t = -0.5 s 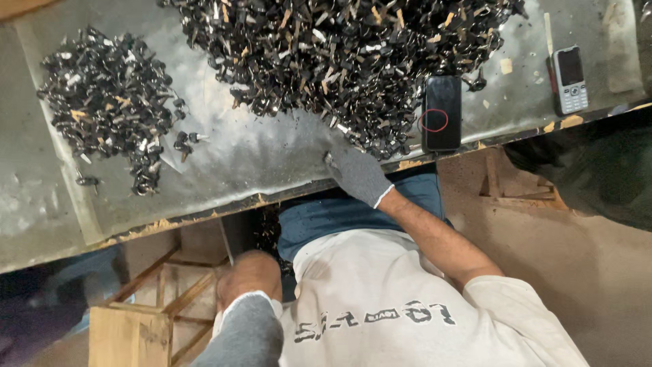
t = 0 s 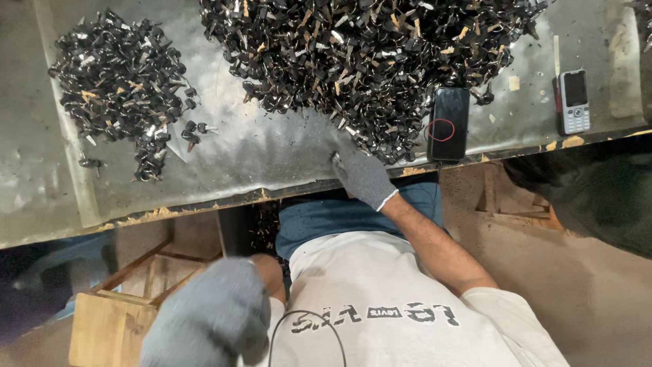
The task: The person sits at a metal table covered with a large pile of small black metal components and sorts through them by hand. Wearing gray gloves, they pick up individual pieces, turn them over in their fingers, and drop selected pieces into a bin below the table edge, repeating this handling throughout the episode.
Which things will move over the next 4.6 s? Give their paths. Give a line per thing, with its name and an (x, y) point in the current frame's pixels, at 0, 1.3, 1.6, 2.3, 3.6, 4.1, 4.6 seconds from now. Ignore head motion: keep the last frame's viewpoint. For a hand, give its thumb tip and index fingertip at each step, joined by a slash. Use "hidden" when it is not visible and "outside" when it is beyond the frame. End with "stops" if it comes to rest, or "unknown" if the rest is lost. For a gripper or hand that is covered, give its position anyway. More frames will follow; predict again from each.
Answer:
small metal hand tool: (335, 158) (339, 164) (335, 166) (362, 186) (357, 163) (340, 166) hidden
black-headed keys on a ring: hidden (315, 154) (316, 158) (311, 154) (344, 174) (331, 159) hidden
left hand: (277, 315)/(291, 303) (306, 162)/(305, 143) (308, 164)/(309, 151) (309, 159)/(304, 155) (337, 174)/(339, 163) (328, 168)/(325, 160) (327, 170)/(327, 163)
right hand: (335, 165)/(339, 133) (335, 171)/(338, 134) (332, 174)/(339, 135) (364, 194)/(357, 170) (355, 174)/(351, 151) (343, 185)/(344, 168) (341, 173)/(343, 167)

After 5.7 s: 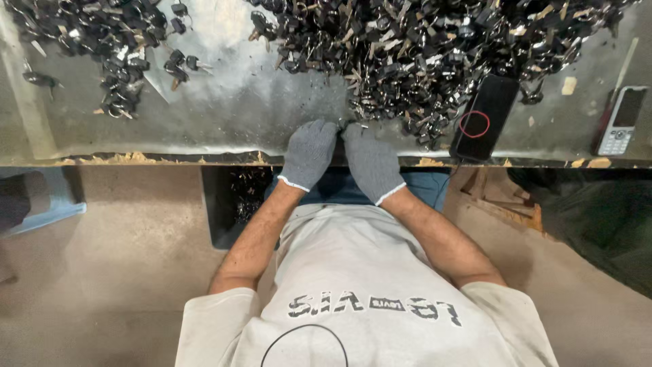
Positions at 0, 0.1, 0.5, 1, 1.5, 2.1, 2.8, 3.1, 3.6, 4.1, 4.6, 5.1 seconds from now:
small metal hand tool: hidden hidden hidden hidden (357, 140) (352, 139) (347, 135) (350, 138) (346, 138) (349, 136) (344, 132) (353, 132)
black-headed keys on a ring: (341, 131) (342, 129) (347, 125) (347, 133) (338, 126) (344, 126) (195, 88) hidden hidden hidden hidden hidden
black-headed keys on a ring: hidden hidden hidden hidden hidden hidden hidden (310, 86) (325, 84) (334, 117) (342, 115) (343, 117)
left hand: (332, 135)/(332, 131) (332, 138)/(335, 129) (328, 142)/(337, 124) (329, 140)/(326, 138) (318, 143)/(312, 135) (338, 137)/(330, 118) (292, 80)/(275, 64) (321, 117)/(315, 98) (319, 100)/(321, 87) (332, 132)/(327, 117) (330, 135)/(333, 120) (331, 136)/(332, 127)
right hand: (352, 138)/(360, 136) (351, 136)/(352, 133) (349, 141)/(354, 136) (358, 151)/(359, 129) (357, 149)/(365, 135) (351, 151)/(359, 119) (348, 143)/(358, 133) (350, 149)/(360, 138) (348, 154)/(358, 139) (350, 150)/(358, 132) (344, 144)/(353, 124) (353, 147)/(354, 137)

